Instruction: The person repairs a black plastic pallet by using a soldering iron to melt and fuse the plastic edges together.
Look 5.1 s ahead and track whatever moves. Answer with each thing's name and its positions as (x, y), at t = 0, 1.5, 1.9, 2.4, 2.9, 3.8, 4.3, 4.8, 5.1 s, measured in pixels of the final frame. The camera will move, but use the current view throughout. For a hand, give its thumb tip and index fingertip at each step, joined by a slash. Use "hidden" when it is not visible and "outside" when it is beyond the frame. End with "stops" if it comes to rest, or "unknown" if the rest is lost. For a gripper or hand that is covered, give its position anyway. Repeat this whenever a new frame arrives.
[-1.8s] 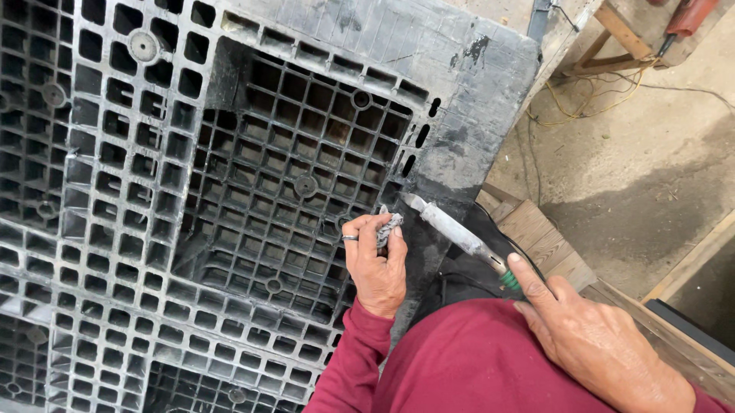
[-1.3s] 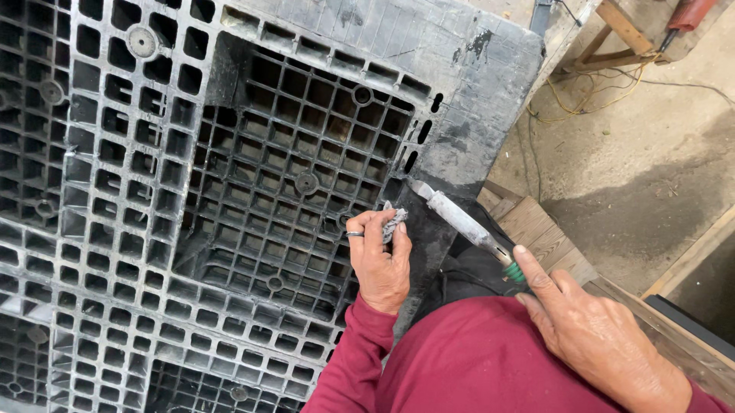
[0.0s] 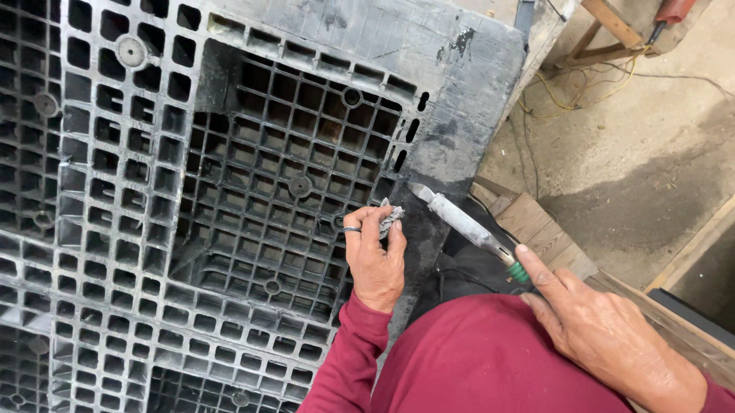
soldering iron with green and black handle: (488, 242) (508, 214) (528, 243) (514, 251) (508, 239) (414, 234) (406, 288) (403, 304) (400, 308)
crumpled gray rag: (389, 218) (413, 169) (427, 185) (406, 180) (425, 235) (407, 305) (407, 305) (414, 276) (415, 277)
left hand: (397, 225)/(390, 209) (411, 177)/(407, 164) (422, 194)/(417, 180) (402, 187)/(397, 171) (429, 237)/(417, 221) (497, 303)/(440, 284) (429, 358)/(407, 340) (418, 375)/(384, 352) (413, 373)/(380, 357)
right hand: (523, 307)/(520, 238) (535, 281)/(540, 228) (562, 309)/(566, 261) (544, 313)/(544, 254) (550, 300)/(541, 237) (467, 290)/(428, 268) (451, 287)/(431, 269) (440, 256)/(435, 247) (439, 258)/(435, 247)

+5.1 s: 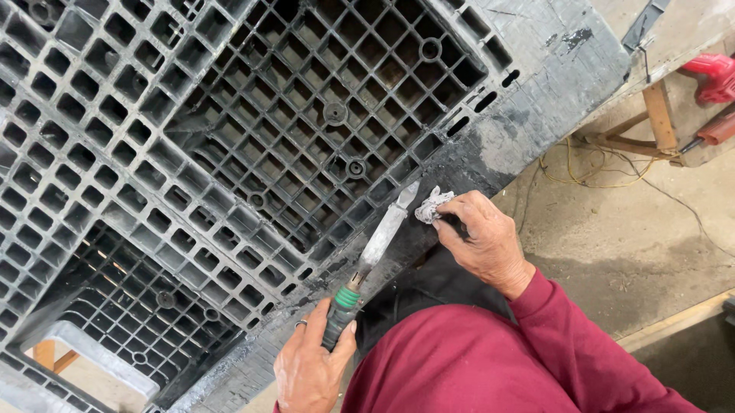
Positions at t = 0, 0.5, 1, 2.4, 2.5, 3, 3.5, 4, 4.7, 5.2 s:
soldering iron with green and black handle: (370, 259) (369, 255) (378, 258) (368, 244) (368, 244) (362, 247) stops
crumpled gray rag: (433, 206) (438, 202) (437, 202) (451, 216) (456, 218) (464, 219) stops
left hand: (353, 324)/(326, 296) (353, 320)/(326, 286) (365, 325)/(333, 289) (353, 307)/(322, 277) (353, 304)/(321, 272) (350, 306)/(324, 282) (344, 312)/(317, 284) (340, 312)/(309, 283) stops

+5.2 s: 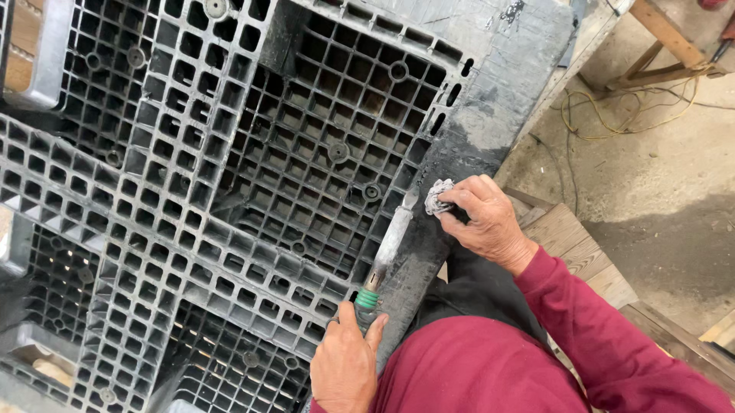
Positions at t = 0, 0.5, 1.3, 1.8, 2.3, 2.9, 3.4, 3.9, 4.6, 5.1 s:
soldering iron with green and black handle: (382, 262) (384, 262) (380, 268) (380, 270) (376, 268) (376, 267) (376, 274) (376, 272) (378, 272) (372, 280)
left hand: (383, 318)/(348, 309) (384, 324)/(351, 309) (380, 329)/(350, 309) (379, 327)/(346, 320) (377, 325)/(342, 314) (375, 323)/(339, 311) (373, 333)/(352, 323) (373, 333)/(349, 320) (375, 331)/(341, 319) (373, 341)/(354, 326)

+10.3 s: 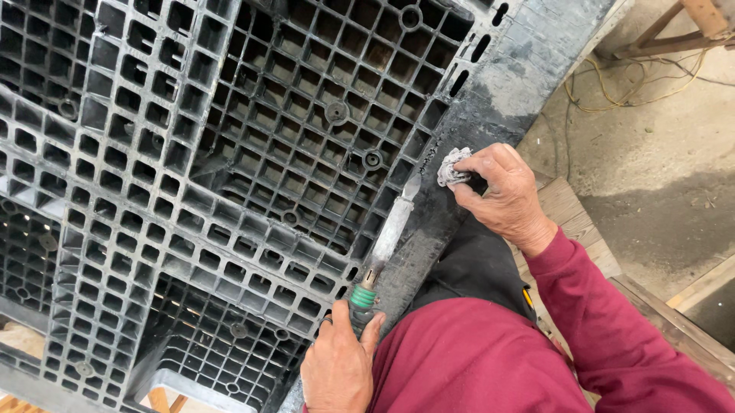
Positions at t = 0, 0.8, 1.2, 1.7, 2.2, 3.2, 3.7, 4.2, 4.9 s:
soldering iron with green and black handle: (381, 256) (383, 256) (382, 253) (359, 258) (368, 248) (384, 253) (384, 250) stops
crumpled gray rag: (454, 168) (454, 168) (453, 166) (449, 154) (430, 153) (470, 125) (471, 126) (472, 129) (470, 145)
right hand: (458, 182)/(462, 168) (460, 182)/(462, 168) (457, 182)/(461, 169) (461, 163)/(456, 143) (437, 165)/(436, 157) (459, 178)/(470, 143) (467, 170)/(464, 145) (474, 170)/(471, 144) (458, 218)/(468, 196)

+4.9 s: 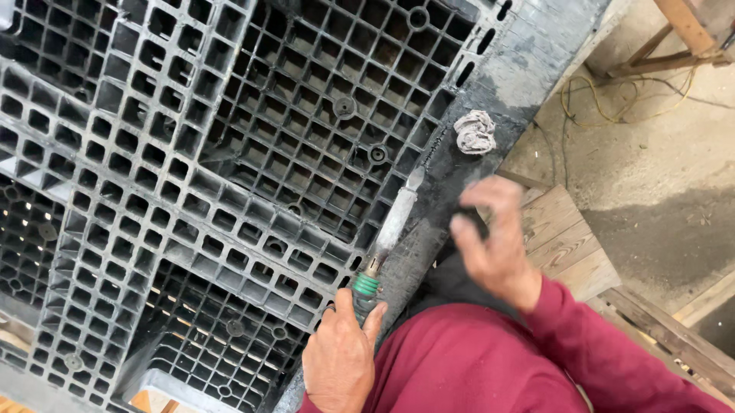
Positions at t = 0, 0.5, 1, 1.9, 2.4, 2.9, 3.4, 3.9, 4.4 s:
soldering iron with green and black handle: (385, 245) (389, 252) (446, 263) (565, 223) (568, 229) (554, 234) (548, 223) (537, 214) (522, 219)
left hand: (383, 307)/(349, 299) (386, 335)/(348, 306) (375, 262)/(372, 254) (396, 220)/(392, 231) (402, 221)/(396, 236) (407, 228)/(399, 239) (404, 234)/(393, 240) stops
right hand: (457, 219)/(467, 197) (379, 313)/(352, 315) (457, 344)/(440, 343) (634, 240)/(624, 208) (629, 243)/(622, 212) (618, 245)/(605, 210) (611, 229)/(595, 193) (590, 210)/(589, 174) (567, 217)/(565, 181)

